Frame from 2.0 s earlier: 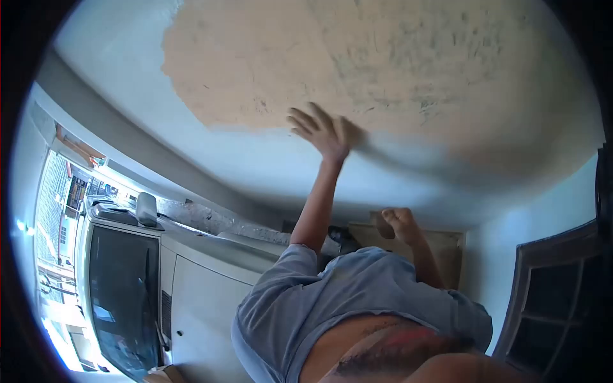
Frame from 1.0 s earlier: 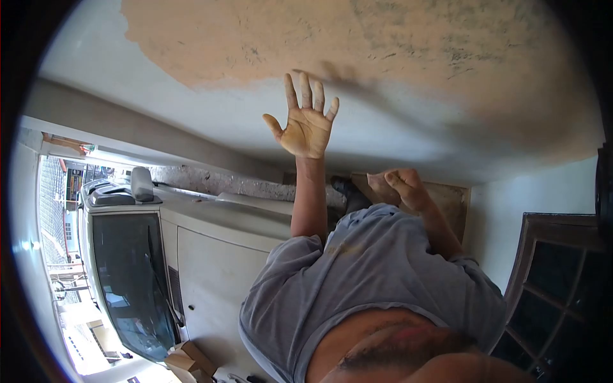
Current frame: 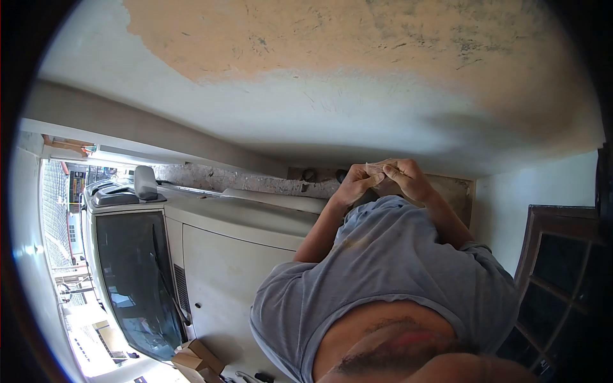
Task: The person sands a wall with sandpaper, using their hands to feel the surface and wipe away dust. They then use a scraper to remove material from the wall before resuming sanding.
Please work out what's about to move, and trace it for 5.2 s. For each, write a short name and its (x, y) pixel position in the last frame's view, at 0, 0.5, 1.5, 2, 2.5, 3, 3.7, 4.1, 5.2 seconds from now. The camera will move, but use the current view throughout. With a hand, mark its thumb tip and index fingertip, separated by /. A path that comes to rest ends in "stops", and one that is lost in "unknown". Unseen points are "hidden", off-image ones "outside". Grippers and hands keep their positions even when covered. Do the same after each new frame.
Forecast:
folded piece of sandpaper: (376, 169) (275, 85) outside outside hidden hidden (367, 5) (377, 22) (236, 22)
left hand: (382, 175)/(388, 175) (272, 95)/(277, 90) outside outside unknown
right hand: (384, 167)/(375, 167) (411, 142)/(411, 113) (544, 71)/(556, 58) (528, 89)/(537, 73) (516, 103)/(519, 86) (491, 131)/(489, 122) (461, 189)/(456, 192) (457, 170)/(454, 173) (441, 193)/(439, 195)

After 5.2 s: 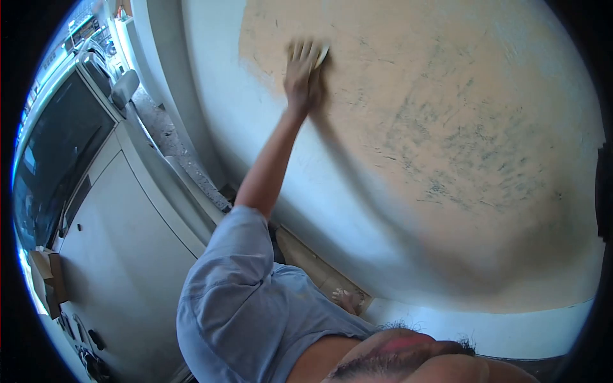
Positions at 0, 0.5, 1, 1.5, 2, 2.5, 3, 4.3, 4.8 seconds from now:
folded piece of sandpaper: (313, 54) (262, 44) (271, 61) (330, 13) outside outside (442, 45) (441, 15) (360, 8)
left hand: (318, 64)/(318, 48) (267, 51)/(268, 36) (276, 69)/(276, 55) (331, 30)/(338, 12) outside outside (434, 68)/(448, 40) (433, 39)/(433, 11) (378, 28)/(383, 6)
right hand: (340, 288)/(336, 289) (340, 280)/(337, 281) (343, 275)/(340, 276) (346, 264)/(343, 265) (350, 268)/(347, 269) (349, 275)/(346, 275) (349, 282)/(346, 282) (350, 288)/(347, 287) (352, 285)/(349, 286)

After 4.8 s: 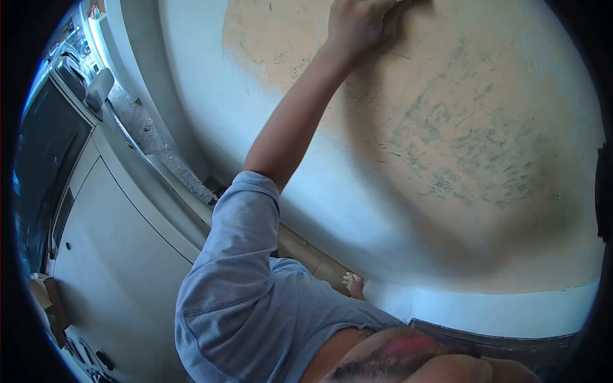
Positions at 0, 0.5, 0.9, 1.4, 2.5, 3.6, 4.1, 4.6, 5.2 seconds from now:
folded piece of sandpaper: outside outside (259, 6) (240, 14) (369, 41) (407, 161) (417, 204) (386, 243) (408, 281)
left hand: (397, 20)/outside outside (259, 22)/(265, 9) (243, 23)/(245, 13) (370, 54)/(375, 32) (412, 163)/(417, 147) (405, 213)/(417, 209) (388, 233)/(392, 231) (384, 240)/(398, 232)
right hand: (349, 273)/(346, 274) (347, 272)/(344, 272) (341, 276)/(338, 275) (344, 268)/(341, 267) (345, 267)/(343, 265) (340, 281)/(338, 279) (358, 262)/(360, 255) (389, 246)/(401, 229) (417, 291)/(420, 277)

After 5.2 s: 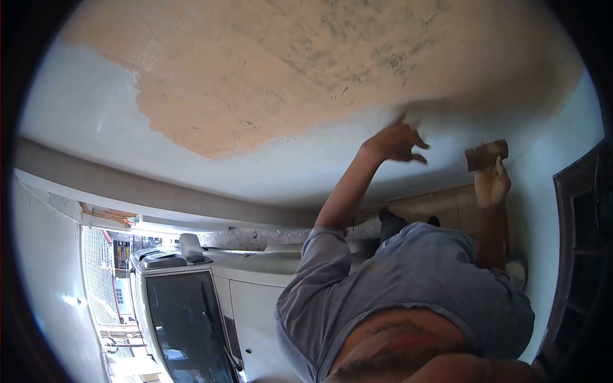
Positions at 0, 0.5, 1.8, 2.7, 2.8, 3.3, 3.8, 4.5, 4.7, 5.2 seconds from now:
folded piece of sandpaper: (486, 156) (462, 157) outside (306, 62) (318, 46) outside outside (475, 23) (472, 37) outside
left hand: (423, 147)/(427, 128) (371, 128)/(360, 114) (251, 91)/(216, 80) (250, 93)/(219, 82) (251, 93)/(219, 82) (256, 97)/(227, 85) (261, 101)/(231, 88) stops
right hand: (501, 157)/(493, 141) (480, 149)/(465, 138) (263, 21)/(240, 11) (302, 77)/(287, 71) (267, 36)/(249, 27) outside outside unknown

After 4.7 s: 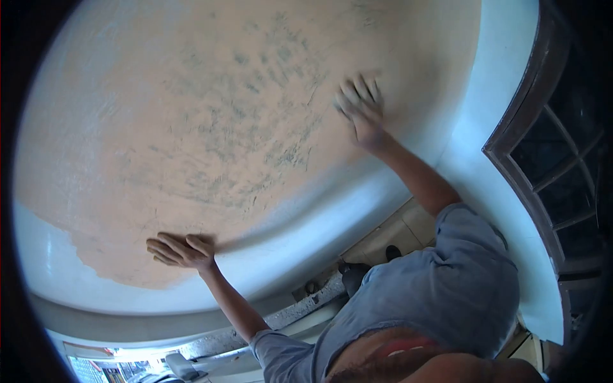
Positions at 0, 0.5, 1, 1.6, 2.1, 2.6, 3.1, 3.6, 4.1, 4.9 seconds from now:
folded piece of sandpaper: (356, 94) (280, 28) hidden hidden hidden (275, 149) (352, 101) (394, 80) (394, 67) (343, 136)
left hand: (188, 236)/(157, 234) (189, 237)/(158, 234) (188, 236)/(157, 234) (185, 236)/(158, 230) (184, 236)/(162, 227) (183, 240)/(160, 230) (185, 239)/(162, 229) (192, 236)/(161, 231) (191, 236)/(160, 231) (202, 232)/(172, 220)
right hand: (343, 108)/(336, 93) (284, 45)/(274, 29) (178, 35)/(158, 5) (114, 166)/(89, 159) (139, 212)/(117, 203) (265, 171)/(249, 162) (330, 126)/(330, 113) (380, 85)/(377, 75) (361, 76)/(361, 63) (329, 147)/(335, 124)

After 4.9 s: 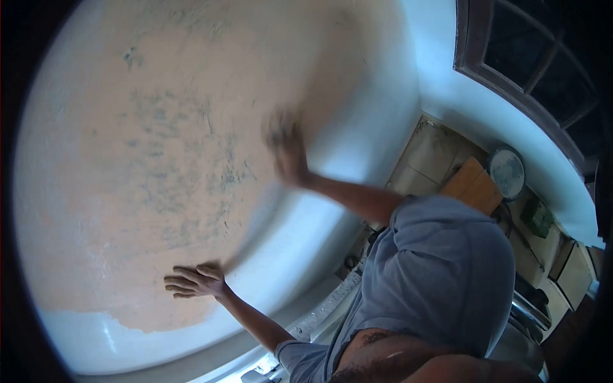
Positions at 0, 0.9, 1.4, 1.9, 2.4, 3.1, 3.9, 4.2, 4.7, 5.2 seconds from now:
folded piece of sandpaper: (280, 127) (352, 3) outside outside outside (386, 21) (459, 149) (441, 137) (441, 146) (417, 40)
left hand: (198, 267)/(171, 268) (204, 264)/(179, 266) (203, 262)/(177, 266) (202, 255)/(174, 268) (202, 250)/(175, 263) (210, 176)/(169, 186) (381, 6)/(377, 8) outside (408, 134)/(402, 144) (254, 214)/(238, 213)
right hand: (274, 143)/(264, 122) outside/(347, 4) outside outside outside (385, 15)/(389, 14) (454, 138)/(453, 143) (441, 125)/(436, 132) (432, 132)/(434, 136) (411, 31)/(408, 30)

